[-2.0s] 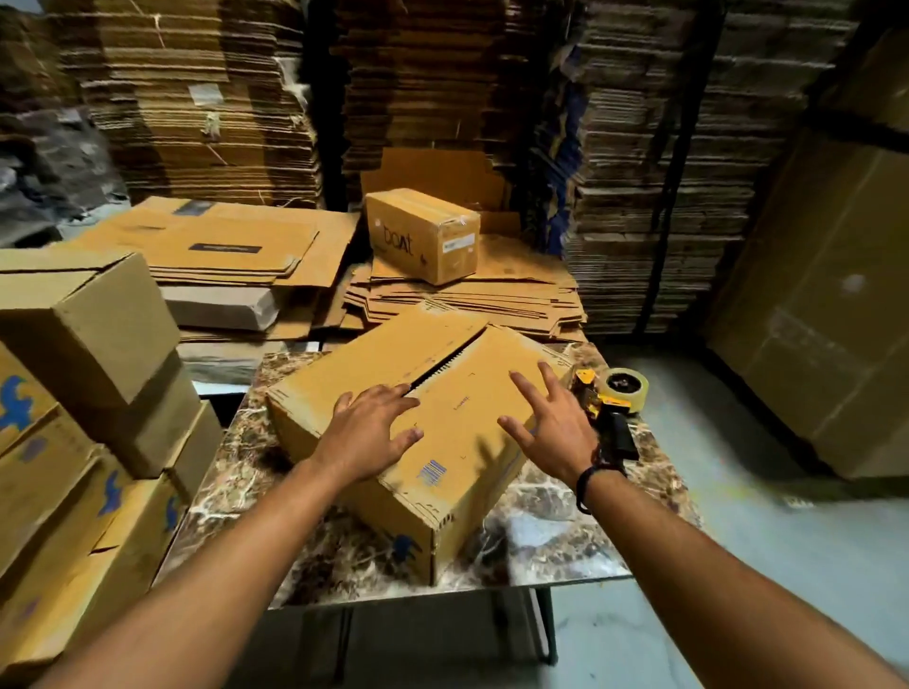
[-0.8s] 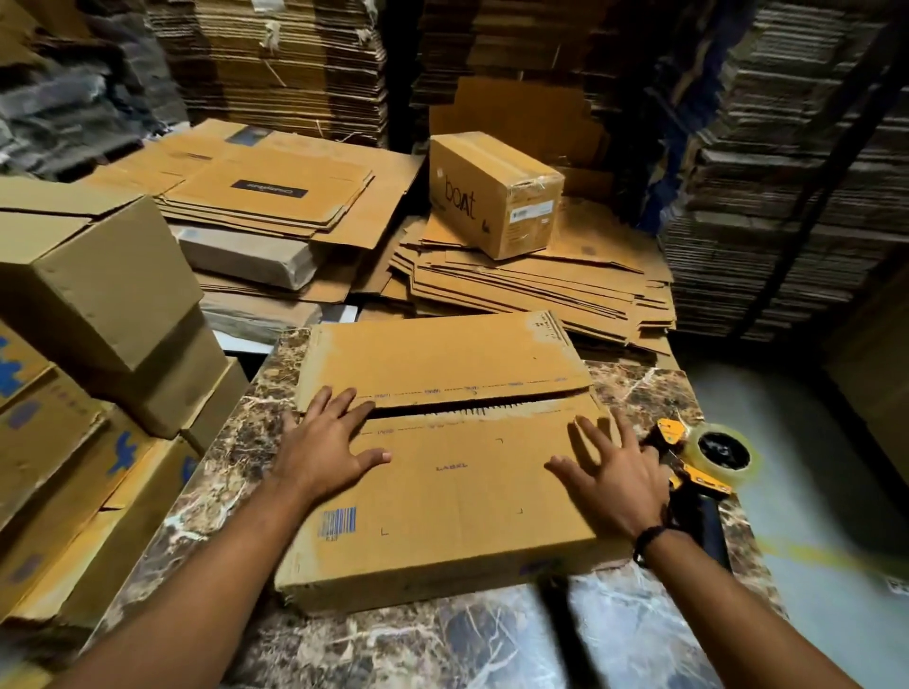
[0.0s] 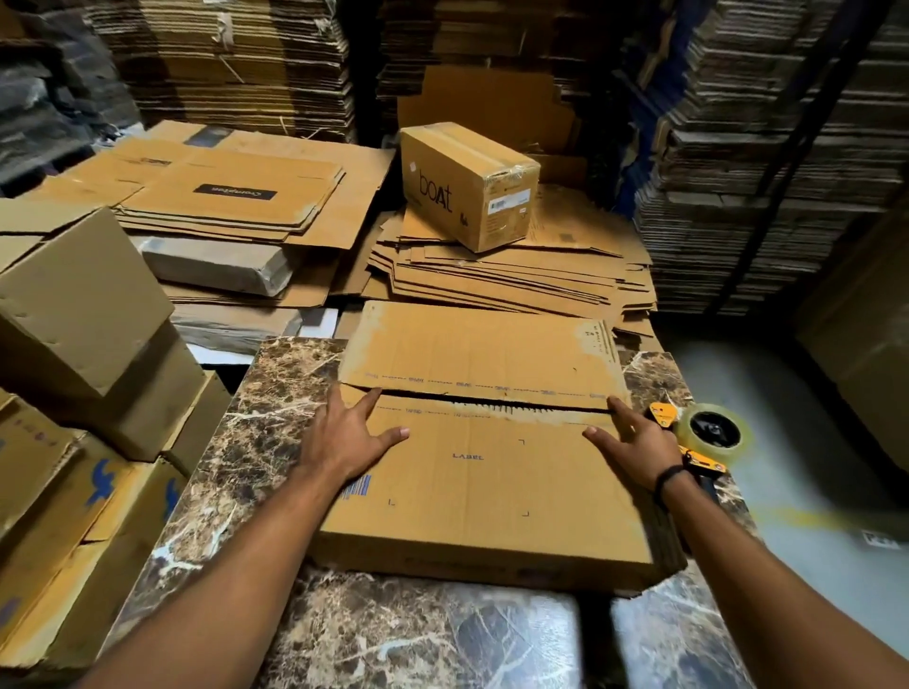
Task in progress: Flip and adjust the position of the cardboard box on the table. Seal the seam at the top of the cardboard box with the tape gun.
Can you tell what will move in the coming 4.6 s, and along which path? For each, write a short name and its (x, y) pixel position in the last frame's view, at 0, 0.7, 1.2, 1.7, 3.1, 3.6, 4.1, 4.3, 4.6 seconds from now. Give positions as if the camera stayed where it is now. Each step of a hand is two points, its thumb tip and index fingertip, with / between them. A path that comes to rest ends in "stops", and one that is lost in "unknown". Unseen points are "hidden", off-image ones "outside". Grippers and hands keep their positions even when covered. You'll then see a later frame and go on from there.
yellow and black tape gun: (696, 452) (694, 455) (690, 454) (695, 388) (349, 364) (357, 364) (460, 360) (461, 371) (461, 369)
left hand: (409, 426)/(375, 382) (578, 437)/(556, 383) (572, 437)/(548, 388) (571, 440)/(547, 388) (319, 415)/(318, 421) (342, 414)/(348, 423) (341, 416)/(338, 392) (341, 416)/(318, 366) (344, 420)/(334, 390)
right hand: (587, 430)/(613, 398) (697, 483)/(719, 489) (683, 491)/(683, 495) (681, 413)/(703, 429) (388, 388)/(395, 388) (393, 393)/(395, 389) (493, 389)/(498, 385) (499, 405)/(500, 401) (495, 404)/(497, 401)

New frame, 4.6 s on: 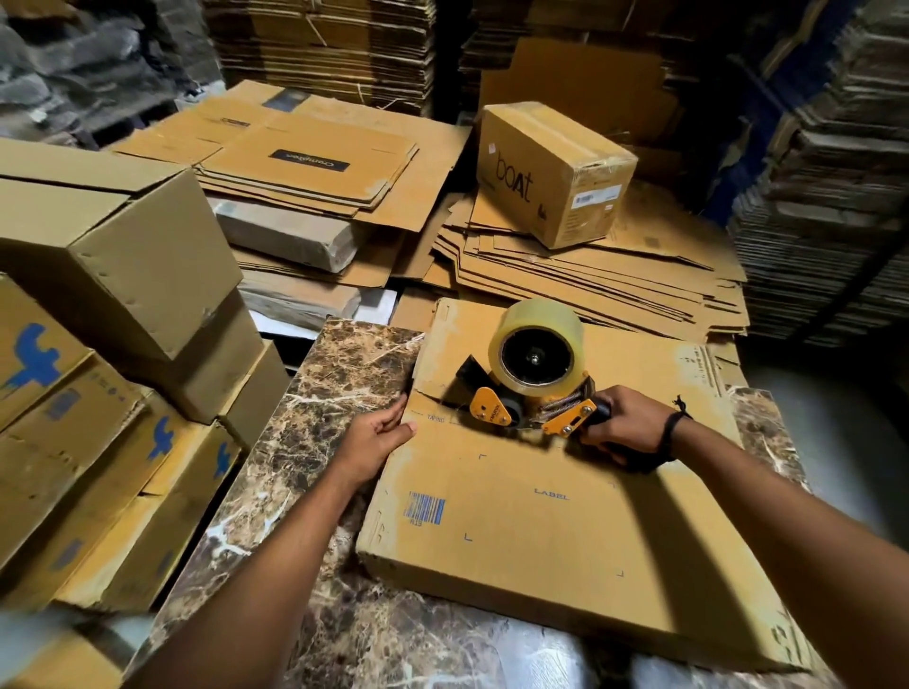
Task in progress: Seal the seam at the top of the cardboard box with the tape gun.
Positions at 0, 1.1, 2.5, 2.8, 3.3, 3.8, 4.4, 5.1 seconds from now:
wide shallow cardboard box: (565, 472) (575, 475) (587, 469) (591, 471) (637, 478) (648, 482) (643, 477) (641, 477)
yellow and black tape gun: (540, 386) (593, 415) (765, 448) (781, 454) (815, 461) (831, 466) (816, 500) (791, 515)
left hand: (413, 430)/(403, 394) (537, 451)/(514, 402) (693, 493)/(672, 436) (695, 497)/(683, 445) (811, 512)/(746, 439) (815, 522)/(774, 454) (824, 538)/(771, 448) (816, 536)/(776, 447)
right hand: (584, 439)/(586, 436) (657, 460)/(660, 449) (838, 490)/(856, 483) (875, 503)/(892, 496) (892, 519)/(896, 519) outside (875, 574)/(904, 587) (866, 576)/(897, 584)

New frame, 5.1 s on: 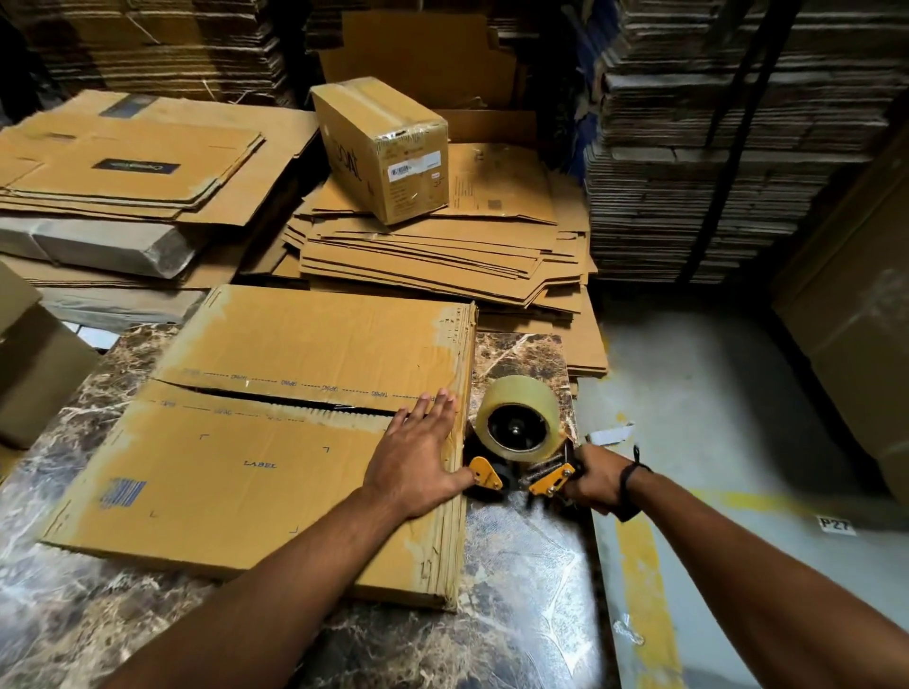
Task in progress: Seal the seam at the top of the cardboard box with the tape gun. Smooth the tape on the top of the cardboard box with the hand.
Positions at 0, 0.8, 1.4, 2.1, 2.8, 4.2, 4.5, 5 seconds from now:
wide shallow cardboard box: (291, 435) (273, 435) (262, 438) (259, 429) (268, 438) (276, 436) (280, 436) (271, 445)
yellow and black tape gun: (523, 449) (540, 444) stops
left hand: (473, 465)/(451, 387) (459, 469)/(437, 394) (431, 440)/(435, 395) (405, 427)/(422, 388) (258, 405)/(277, 374) (144, 400)/(144, 356) (153, 402)/(148, 353) (221, 445)/(219, 405)
right hand: (566, 493)/(578, 497) (525, 487)/(540, 498) (443, 455)/(450, 420) (408, 426)/(428, 389) (341, 435)/(366, 396) (228, 424)/(234, 388) (230, 423)/(233, 390) (401, 400)/(414, 366)

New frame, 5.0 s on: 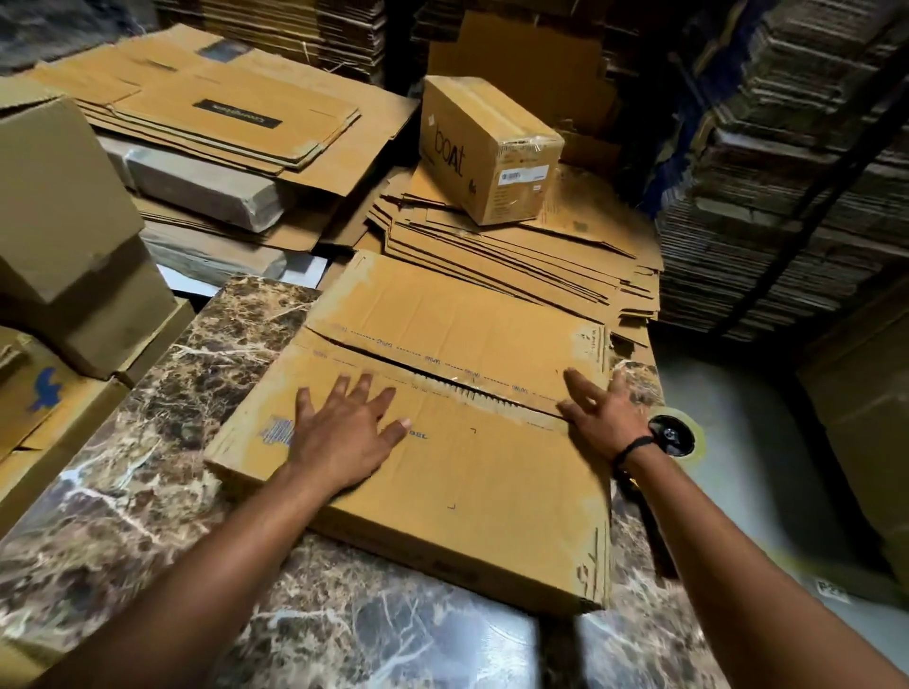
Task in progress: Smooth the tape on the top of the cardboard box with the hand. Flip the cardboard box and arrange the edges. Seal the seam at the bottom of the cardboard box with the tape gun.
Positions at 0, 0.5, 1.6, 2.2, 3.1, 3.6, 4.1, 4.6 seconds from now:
wide shallow cardboard box: (433, 423) (417, 436) (416, 420) (439, 404) (431, 409) (442, 404) (449, 404) (453, 410)
yellow and black tape gun: (665, 455) (665, 455) (665, 455) (665, 455) (665, 455) (652, 466) (663, 466) (677, 418)
left hand: (408, 416)/(390, 375) (342, 428)/(332, 417) (383, 462)/(365, 413) (420, 546)/(422, 441) (484, 557)/(500, 446) (552, 544)/(571, 454) (550, 541)/(571, 455) (582, 532)/(564, 450)
right hand: (560, 403)/(567, 372) (545, 447)/(565, 417) (536, 462)/(571, 421) (434, 494)/(450, 488) (513, 474)/(519, 454) (652, 512)/(682, 523) (653, 510)/(654, 513) (656, 475)/(668, 475)

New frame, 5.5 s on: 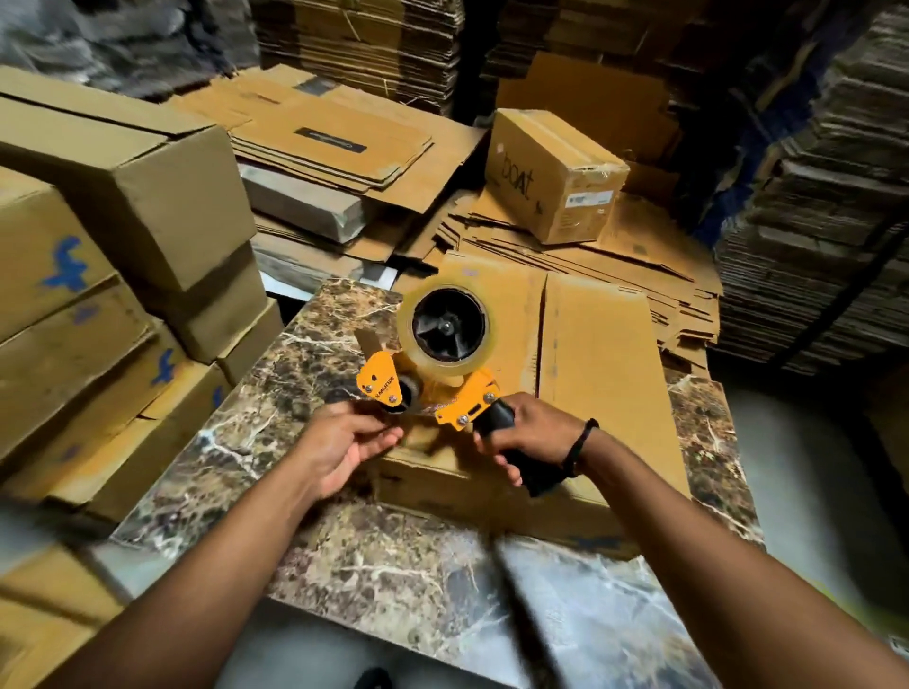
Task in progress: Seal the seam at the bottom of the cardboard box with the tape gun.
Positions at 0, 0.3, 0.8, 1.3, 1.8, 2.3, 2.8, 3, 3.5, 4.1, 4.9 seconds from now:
yellow and black tape gun: (446, 369) (400, 392) (380, 415) (387, 410) (410, 407) (535, 442) (536, 438) (536, 434) (643, 479) (653, 481) (710, 503)
left hand: (383, 429)/(387, 418) (342, 455)/(352, 442) (354, 478)/(361, 474) (387, 474)/(383, 481) (370, 483)/(377, 481) (388, 448)/(378, 423) (411, 456)/(372, 399) (409, 461)/(419, 420) (417, 458)/(433, 421) (456, 469)/(481, 436) (503, 483)/(531, 449)
right hand: (484, 448)/(479, 444) (456, 454)/(461, 450) (452, 461)/(454, 454) (454, 464)/(454, 455) (482, 460)/(484, 454) (592, 503)/(596, 494) (591, 498)/(596, 491) (589, 494)/(597, 491) (697, 542)/(707, 535) (705, 543)/(709, 533) (768, 568)/(778, 563)

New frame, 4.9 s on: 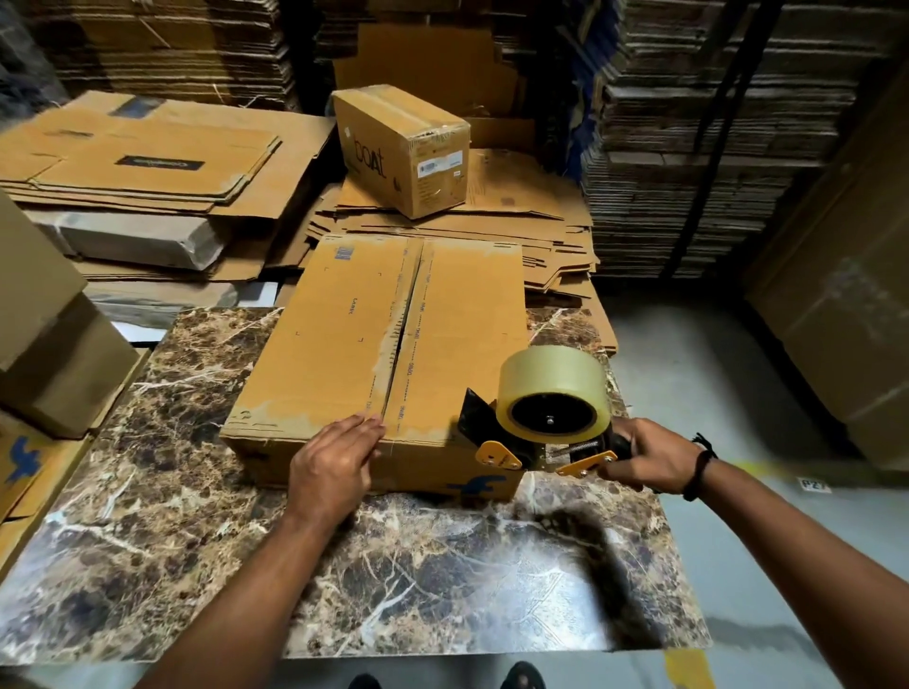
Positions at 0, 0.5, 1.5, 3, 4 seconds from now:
wide shallow cardboard box: (391, 362) (404, 356) (416, 355) (415, 349) (420, 347)
yellow and black tape gun: (548, 426) (597, 439) (615, 446) (587, 449) (597, 477)
left hand: (362, 468)/(378, 427) (404, 470)/(394, 426) (479, 499)/(507, 441) (474, 484)/(503, 431) (474, 487)/(500, 430)
right hand: (603, 468)/(616, 460) (634, 483)/(640, 483) (655, 496)/(672, 492) (632, 490)/(650, 489) (643, 538)/(661, 548)

